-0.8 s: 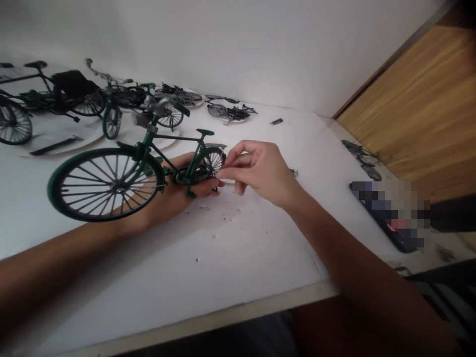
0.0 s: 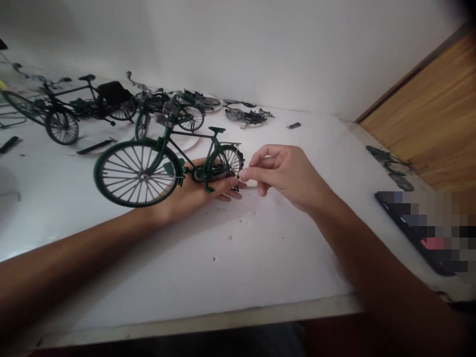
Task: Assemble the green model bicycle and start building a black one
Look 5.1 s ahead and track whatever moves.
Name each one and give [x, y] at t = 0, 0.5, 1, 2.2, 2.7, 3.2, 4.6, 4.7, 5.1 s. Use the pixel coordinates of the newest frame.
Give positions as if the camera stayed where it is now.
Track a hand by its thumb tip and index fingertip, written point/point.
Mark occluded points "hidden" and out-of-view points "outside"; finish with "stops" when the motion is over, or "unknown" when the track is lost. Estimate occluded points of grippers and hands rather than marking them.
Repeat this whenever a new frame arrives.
green model bicycle: [184, 161] [183, 159] [189, 160] [190, 160] [188, 159] [190, 160] [192, 160] [196, 161] [197, 164]
small black-handled screwdriver: hidden [301, 194] [298, 158] [264, 165] [266, 163] [261, 167] [258, 171] [259, 173] [258, 183]
left hand: [247, 180]/[240, 183] [240, 170]/[236, 180] [241, 169]/[237, 180] [246, 178]/[247, 190] [249, 178]/[246, 193] [247, 180]/[245, 193] [246, 181]/[243, 194] [246, 181]/[241, 194] [245, 181]/[234, 186]
right hand: [241, 169]/[253, 170] [300, 195]/[309, 199] [298, 164]/[300, 166] [267, 162]/[261, 159] [267, 162]/[265, 157] [263, 163]/[260, 164] [261, 164]/[262, 170] [258, 165]/[266, 180] [245, 184]/[255, 181]

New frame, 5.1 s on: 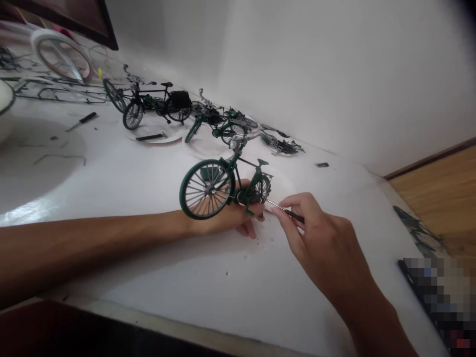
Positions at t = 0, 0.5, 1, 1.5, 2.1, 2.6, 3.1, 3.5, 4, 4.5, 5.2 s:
green model bicycle: [234, 178] [238, 203] [244, 229] [241, 221] [237, 243] [223, 217] [223, 221] [229, 218] [233, 217] [234, 222] [217, 159]
small black-handled screwdriver: [289, 213] [271, 207] hidden hidden [292, 225] [283, 210] [284, 209] [279, 208] hidden hidden hidden
left hand: [276, 208]/[261, 208] [248, 206]/[253, 200] [256, 203]/[259, 196] [254, 201]/[257, 192] [253, 201]/[266, 194] [256, 206]/[254, 197] [257, 205]/[256, 196] [255, 204]/[258, 195] [254, 203]/[258, 194] [251, 204]/[255, 196] [258, 189]/[243, 201]
right hand: [275, 210]/[284, 210] [273, 204]/[272, 227] [271, 211]/[266, 219] [272, 209]/[275, 214] [282, 206]/[284, 225] [284, 220]/[288, 212] [284, 213]/[290, 210] [281, 202]/[287, 207] [282, 197]/[284, 203] [275, 198]/[284, 207] [280, 202]/[274, 196]

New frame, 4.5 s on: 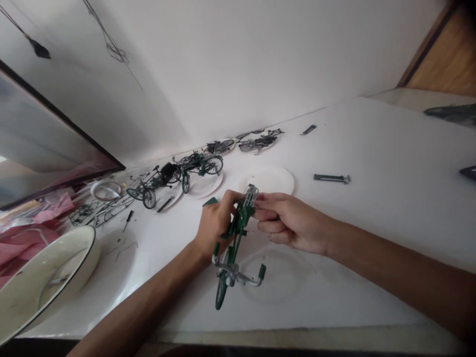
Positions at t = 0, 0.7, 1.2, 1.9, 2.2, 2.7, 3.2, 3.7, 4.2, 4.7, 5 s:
green model bicycle: [237, 234] [201, 196] [241, 250] [241, 253] [241, 253] [241, 253] [241, 253] [241, 253] [241, 253] [247, 257] [248, 262]
tiny screw: [252, 177] [252, 177] [252, 177] [252, 185] [252, 190] [252, 200] [257, 203] [259, 206] hidden hidden hidden
left hand: [243, 213]/[241, 205] [242, 198]/[238, 213] [236, 212]/[243, 205] [251, 174]/[254, 178] [251, 172]/[255, 176] [248, 203]/[251, 202] [255, 207]/[257, 207] [258, 210]/[257, 208] [238, 200]/[234, 206] [250, 209]/[244, 216] [255, 207]/[251, 209]
right hand: [251, 200]/[260, 202] [258, 199]/[256, 196] [261, 214]/[264, 218] [294, 235]/[296, 236] [288, 231]/[298, 233] [260, 198]/[270, 205] [256, 200]/[258, 201] [258, 204]/[277, 202] [261, 203]/[279, 208] [262, 209]/[281, 217] [263, 215]/[284, 224]

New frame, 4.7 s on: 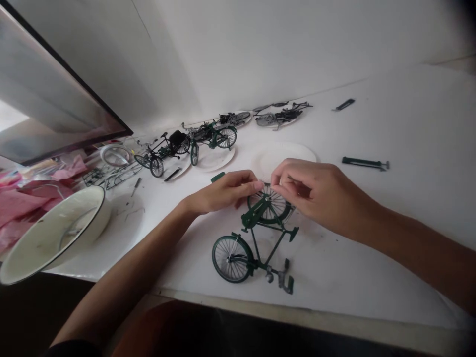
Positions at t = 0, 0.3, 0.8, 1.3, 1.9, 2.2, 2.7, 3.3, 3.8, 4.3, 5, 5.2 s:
green model bicycle: [257, 236] [257, 241] [245, 242] [244, 243] [243, 242] [247, 244] [255, 244] stops
small black-handled screwdriver: hidden hidden hidden hidden hidden hidden hidden hidden [307, 151] [273, 184] [279, 191] [275, 193]
left hand: [267, 186]/[258, 194] [272, 185]/[267, 187] [278, 200]/[275, 198] [275, 201]/[275, 202] [273, 203]/[276, 200] [272, 197]/[274, 198] [274, 195]/[282, 196] [276, 196]/[282, 196] [276, 196]/[282, 196] [275, 197]/[278, 199] [274, 201]/[278, 200] [274, 201]/[277, 200]
right hand: [282, 188]/[305, 198] [283, 194]/[310, 206] [285, 202]/[312, 217] [285, 204]/[303, 220] [292, 215]/[291, 220] [294, 216]/[296, 222] [287, 201]/[315, 212] [299, 181]/[312, 191] [295, 163]/[288, 160] [281, 198]/[266, 166] [278, 201]/[266, 188] [276, 199]/[261, 195]

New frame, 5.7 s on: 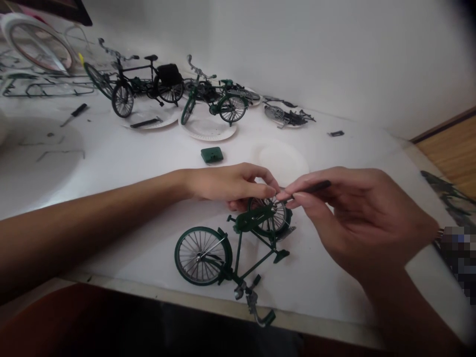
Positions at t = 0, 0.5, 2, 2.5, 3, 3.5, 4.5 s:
green model bicycle: [241, 241] [241, 242] [246, 244] [244, 246] [245, 245] [245, 246] [276, 234]
small black-handled screwdriver: [308, 190] [301, 193] hidden [309, 198] [306, 194] [302, 199] [384, 179]
left hand: [284, 198]/[275, 197] [279, 202]/[276, 197] [280, 196]/[278, 197] [280, 197]/[277, 198] [280, 198]/[275, 200] [278, 197]/[276, 200] [284, 183]/[285, 185]
right hand: [293, 199]/[297, 183] [300, 196]/[293, 173] unknown

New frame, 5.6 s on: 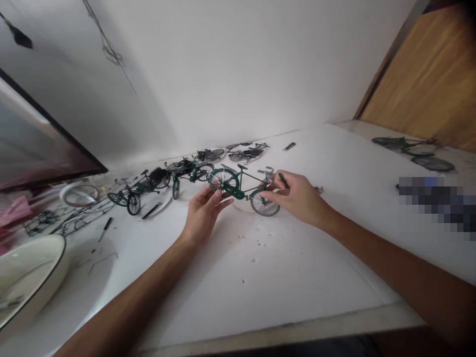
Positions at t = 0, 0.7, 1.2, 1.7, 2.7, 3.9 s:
green model bicycle: [244, 185] [256, 183] [292, 195] [261, 183] [254, 186] [243, 194]
small black-handled screwdriver: [283, 180] [299, 160] [307, 153] [307, 156] [299, 172] hidden
left hand: [225, 190]/[226, 185] [216, 188]/[227, 187] [210, 200]/[208, 201] [224, 198]/[226, 184] [234, 201]/[233, 193] [213, 183]/[203, 169]
right hand: [260, 192]/[286, 188] [281, 169]/[299, 175] [293, 166]/[309, 169] [282, 173]/[307, 172] [270, 180]/[302, 183] [260, 197]/[281, 199]

